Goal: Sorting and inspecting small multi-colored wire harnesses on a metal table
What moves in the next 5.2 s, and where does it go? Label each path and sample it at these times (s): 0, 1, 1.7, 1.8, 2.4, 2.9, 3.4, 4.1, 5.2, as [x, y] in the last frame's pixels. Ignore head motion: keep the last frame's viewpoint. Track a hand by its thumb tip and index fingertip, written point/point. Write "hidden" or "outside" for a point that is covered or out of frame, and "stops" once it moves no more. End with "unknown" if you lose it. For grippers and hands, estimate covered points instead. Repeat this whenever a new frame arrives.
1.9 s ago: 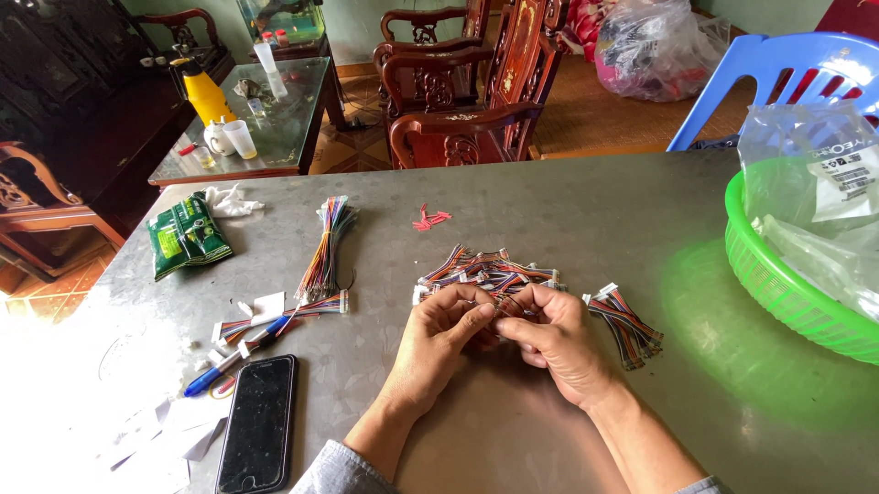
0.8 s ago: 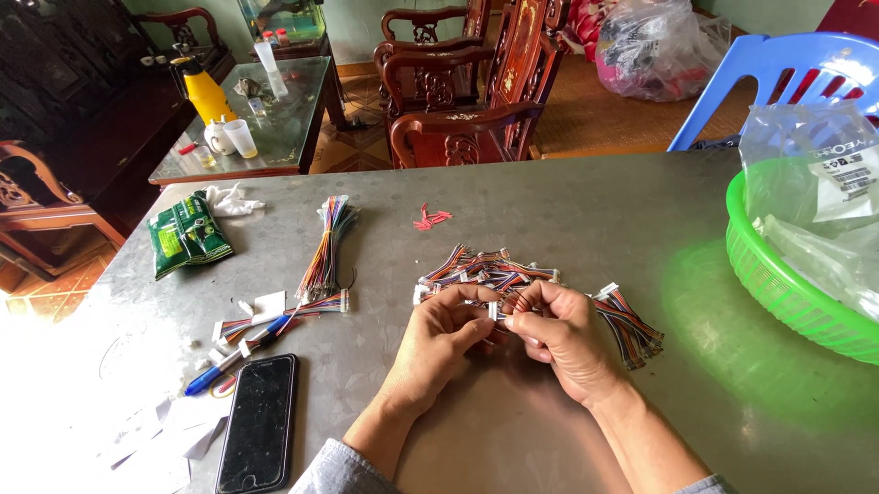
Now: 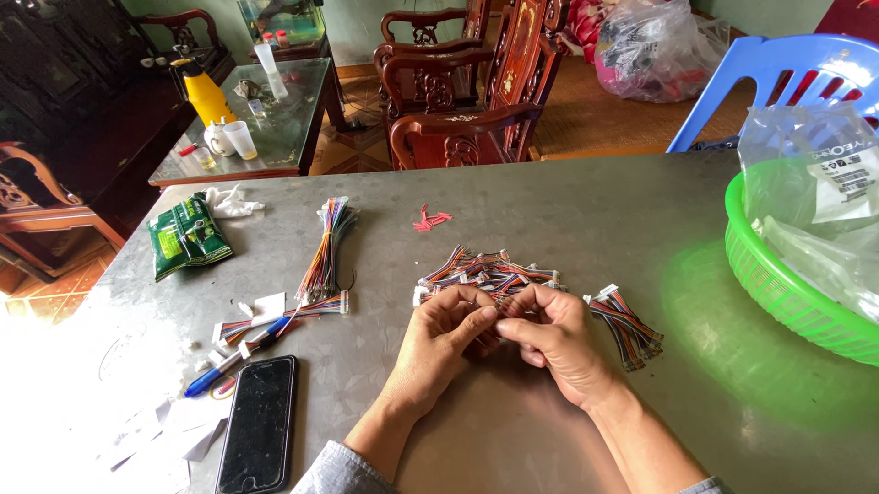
left hand: [494, 308]/[493, 319] [494, 327]/[499, 300] [496, 313]/[500, 308] [495, 314]/[498, 308] [494, 326]/[500, 297] stops

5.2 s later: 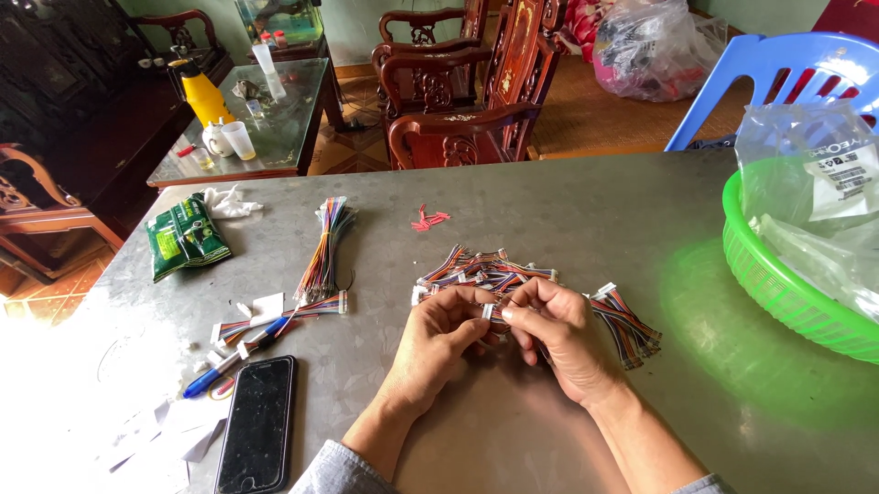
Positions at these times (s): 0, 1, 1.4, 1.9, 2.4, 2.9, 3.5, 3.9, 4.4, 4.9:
multi-colored wire harness: [512, 316] [514, 316] [513, 316] [514, 317] [515, 317] [514, 316] [609, 295] [615, 305] [624, 318] [624, 318]
multi-colored wire harness: hidden hidden hidden hidden hidden hidden [528, 315] [519, 312] [517, 295] [510, 290]
left hand: [490, 323]/[496, 302] [489, 320]/[500, 302] [488, 320]/[501, 306] [491, 322]/[502, 305] [491, 323]/[503, 308] [486, 319]/[499, 304] [422, 276]/[427, 286] [428, 273]/[437, 307] [454, 317]/[449, 280] [462, 323]/[457, 304]
right hand: [501, 314]/[509, 316] [505, 314]/[519, 324] [502, 314]/[516, 320] [510, 315]/[523, 321] [508, 318]/[521, 326] [503, 309]/[508, 314] [594, 278]/[601, 289] [539, 313]/[535, 305] [528, 317]/[522, 294] [518, 306]/[518, 303]

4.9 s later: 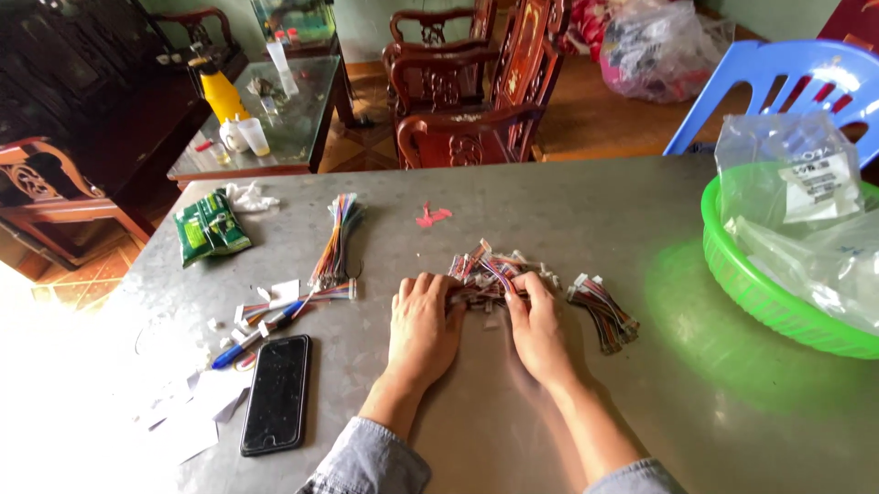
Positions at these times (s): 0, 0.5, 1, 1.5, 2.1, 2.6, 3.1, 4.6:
multi-colored wire harness: [504, 281] [514, 274] [508, 280] [507, 278] [503, 275] [513, 270] [513, 274] [486, 296]
left hand: [460, 310]/[455, 293] [442, 283]/[432, 258] [478, 314]/[471, 303] [493, 320]/[479, 299] [484, 312]/[473, 304] [437, 298]/[432, 318] [477, 293]/[450, 329] [481, 307]/[479, 324]
right hand: [511, 296]/[511, 293] [518, 283]/[519, 287] [507, 284]/[509, 284] [506, 287]/[502, 287] [503, 289]/[501, 289] [507, 286]/[507, 292] [509, 285]/[513, 303] [515, 271]/[515, 283]

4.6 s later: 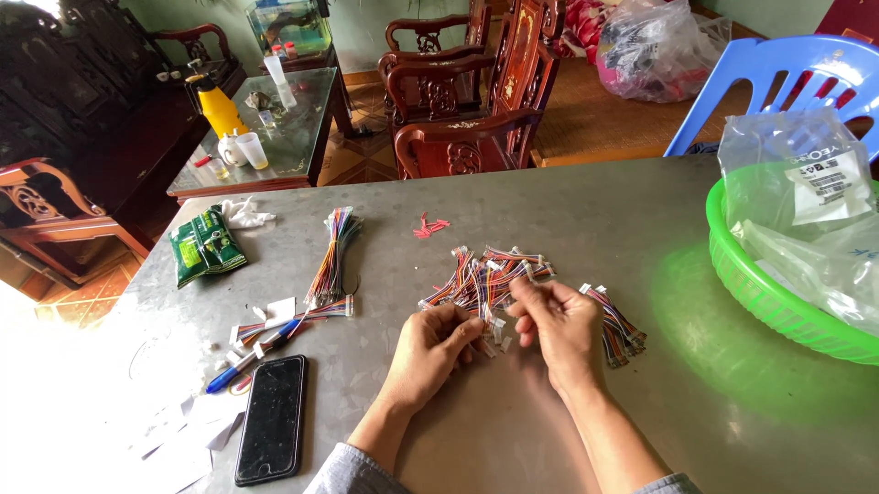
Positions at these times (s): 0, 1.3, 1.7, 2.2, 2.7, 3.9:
multi-colored wire harness: [486, 310] [527, 292] [508, 298] [503, 304] [494, 307] [504, 311]
small white connector housing: hidden [465, 301] [468, 300] [471, 303] [475, 309] [482, 315]
left hand: [481, 322]/[479, 340] [466, 304]/[468, 302] [472, 303]/[475, 296] [471, 303]/[478, 292] [472, 309]/[481, 302] [481, 326]/[486, 303]
right hand: [515, 283]/[516, 296] [497, 303]/[501, 299] [485, 310]/[489, 311] [485, 319]/[492, 320] [483, 320]/[487, 320] [492, 327]/[498, 324]

